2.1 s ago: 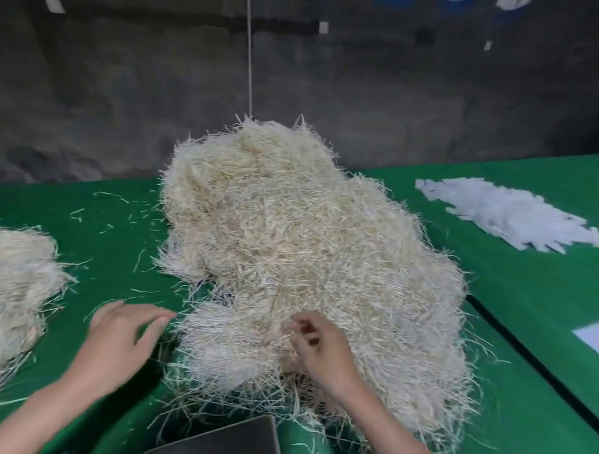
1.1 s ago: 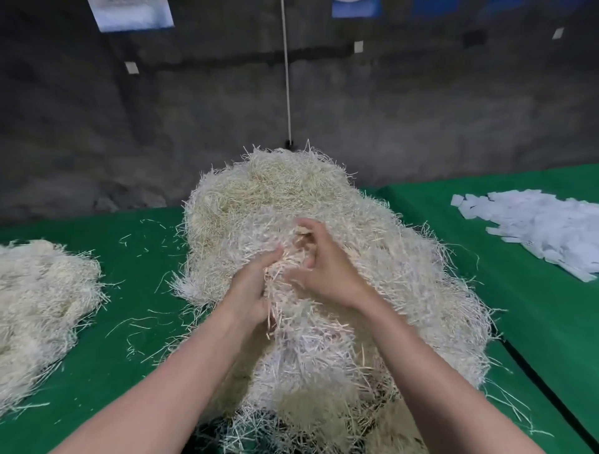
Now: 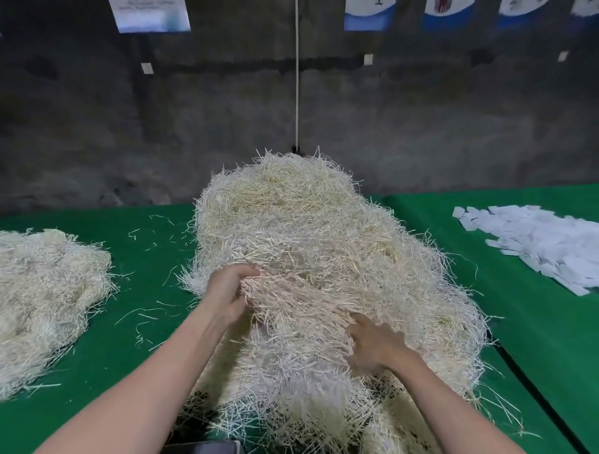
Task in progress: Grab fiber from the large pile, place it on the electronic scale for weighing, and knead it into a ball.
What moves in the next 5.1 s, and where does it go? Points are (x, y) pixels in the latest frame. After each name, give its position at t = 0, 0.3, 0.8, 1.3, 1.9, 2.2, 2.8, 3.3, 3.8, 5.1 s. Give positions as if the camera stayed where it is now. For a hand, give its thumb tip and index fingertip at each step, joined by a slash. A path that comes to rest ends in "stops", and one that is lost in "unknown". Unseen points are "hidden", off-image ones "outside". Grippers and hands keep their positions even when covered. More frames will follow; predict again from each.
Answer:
bunch of pale straw-like fiber: (285, 295) (271, 275) (275, 245) (272, 253) (263, 237) (217, 224) (229, 205) (245, 188) (279, 251) (286, 279)
left hand: (263, 276)/(260, 263) (261, 297)/(243, 264) (244, 280)/(196, 236) (277, 234)/(276, 232) (247, 212)/(251, 206) (218, 196)/(212, 195) (229, 189)/(229, 187) (259, 171)/(261, 168) (288, 242)/(296, 235) (283, 314)/(288, 257)
right hand: (349, 360)/(342, 335) (350, 270)/(343, 245) (322, 230)/(322, 209) (295, 276)/(291, 268) (311, 257)/(305, 222) (335, 307)/(328, 288) (302, 301)/(323, 298) (283, 295)/(282, 284) (300, 294)/(304, 271) (282, 310)/(279, 298)

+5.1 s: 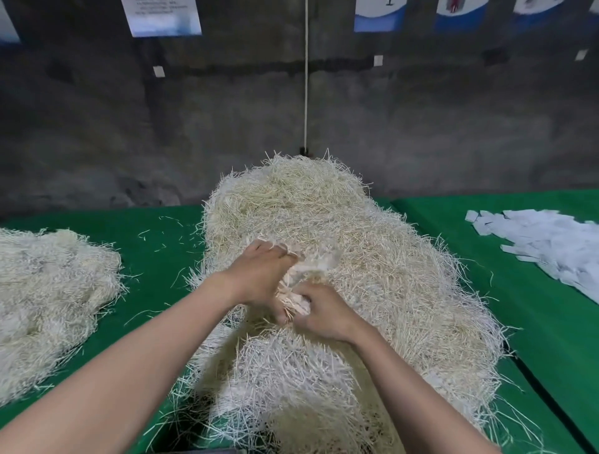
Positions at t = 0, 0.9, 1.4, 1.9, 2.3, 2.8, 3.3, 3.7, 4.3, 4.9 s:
bunch of pale straw-like fiber: (295, 286) (276, 254) (250, 195) (238, 235) (195, 350) (138, 413) outside outside outside outside
left hand: (292, 322)/(296, 262) (274, 262)/(258, 233) (240, 166)/(264, 167) (237, 218)/(249, 221) (189, 360)/(147, 283) (107, 381)/(147, 381) (115, 394)/(146, 384) (103, 402)/(139, 428) outside/(174, 417) (122, 407)/outside
right hand: (290, 317)/(288, 305) (292, 295)/(313, 234) (329, 320)/(333, 305) (244, 188)/(256, 179) (195, 301)/(225, 303) (120, 380)/(183, 345) (128, 428)/(166, 411) outside (194, 400)/(180, 429) (173, 413)/(173, 393)

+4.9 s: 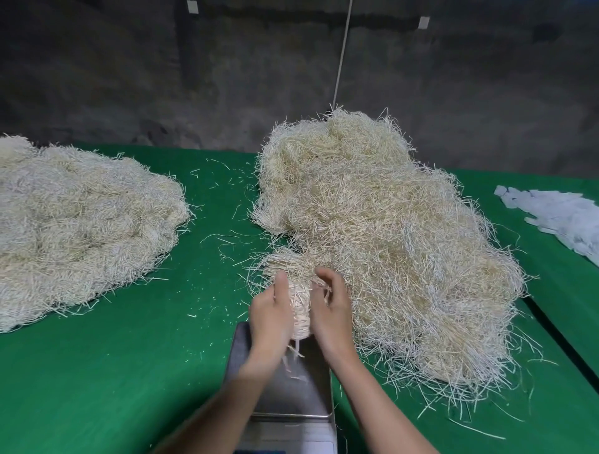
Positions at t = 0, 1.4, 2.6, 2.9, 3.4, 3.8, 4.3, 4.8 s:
bunch of pale straw-like fiber: (299, 309) (303, 330) (303, 328) (309, 344) (299, 315) (286, 340) (282, 365) (281, 365)
left hand: (280, 269)/(295, 301) (305, 270)/(289, 273) (299, 273)/(306, 288) (323, 305)/(327, 303) (296, 280)/(302, 305) (285, 317)/(274, 299) (245, 322)/(244, 314) (246, 319)/(248, 308)
right hand: (313, 278)/(311, 266) (306, 278)/(294, 276) (314, 308)/(316, 325) (320, 274)/(307, 263) (322, 279)/(309, 291) (295, 304)/(298, 311) (287, 355)/(292, 328) (293, 341)/(299, 302)

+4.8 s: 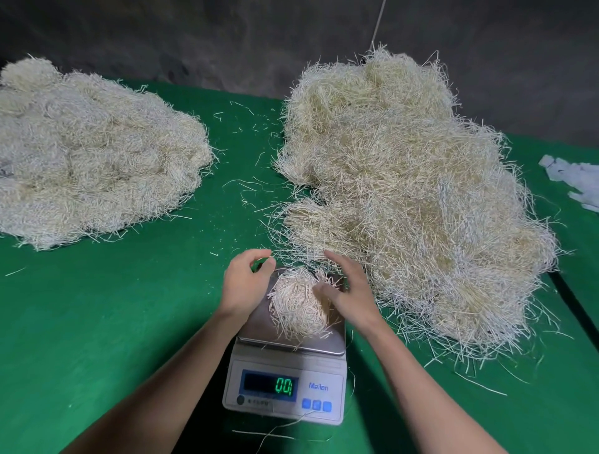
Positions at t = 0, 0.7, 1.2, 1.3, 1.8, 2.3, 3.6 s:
bunch of pale straw-like fiber: (299, 304) (299, 304) (299, 304) (299, 304) (297, 299) (325, 282) (315, 250)
left hand: (269, 258)/(271, 249) (280, 256)/(280, 248) (285, 260)/(283, 251) (284, 259)/(283, 250) (278, 257)/(282, 268) (306, 228)/(319, 255) (299, 205)/(308, 214)
right hand: (314, 283)/(322, 247) (324, 274)/(337, 240) (322, 277)/(333, 246) (321, 277)/(333, 247) (311, 262)/(309, 271) (333, 237)/(320, 255) (336, 211)/(337, 209)

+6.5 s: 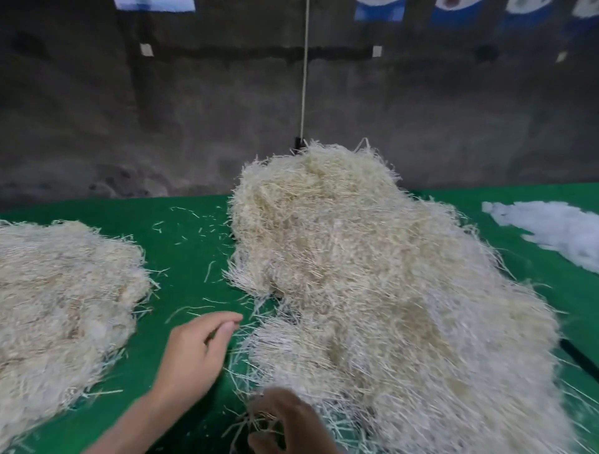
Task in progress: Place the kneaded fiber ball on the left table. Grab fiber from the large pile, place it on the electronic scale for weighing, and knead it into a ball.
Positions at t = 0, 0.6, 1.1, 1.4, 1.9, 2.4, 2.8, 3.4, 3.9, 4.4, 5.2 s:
bunch of pale straw-like fiber: hidden hidden (449, 266) (446, 255) (397, 213) (390, 211) (405, 224) (413, 224) (394, 254) (396, 244) (385, 246)

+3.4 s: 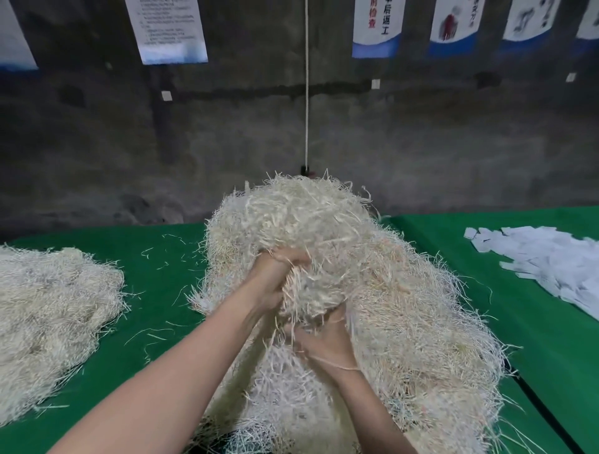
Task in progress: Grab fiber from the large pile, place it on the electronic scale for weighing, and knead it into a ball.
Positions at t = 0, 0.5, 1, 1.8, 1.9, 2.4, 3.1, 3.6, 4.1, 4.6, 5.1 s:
bunch of pale straw-like fiber: (307, 253) (296, 281) (307, 271) (283, 273) (280, 268) (283, 232) (264, 252) (290, 286) (273, 265) (289, 254) (294, 251)
left hand: (316, 266)/(313, 259) (294, 277)/(289, 273) (312, 270)/(306, 264) (287, 273)/(276, 266) (288, 269)/(277, 263) (294, 228)/(287, 220) (287, 261)/(283, 261) (289, 311)/(282, 316) (276, 245)/(277, 248) (289, 232)/(290, 235) (287, 217)/(298, 224)
right hand: (287, 327)/(315, 299) (271, 329)/(311, 289) (338, 360)/(341, 322) (336, 360)/(335, 337) (359, 339)/(355, 325) (327, 371)/(324, 375) (249, 369)/(264, 328) (306, 326)/(306, 306) (342, 343)/(344, 343) (312, 325)/(324, 303) (327, 343)/(329, 336)

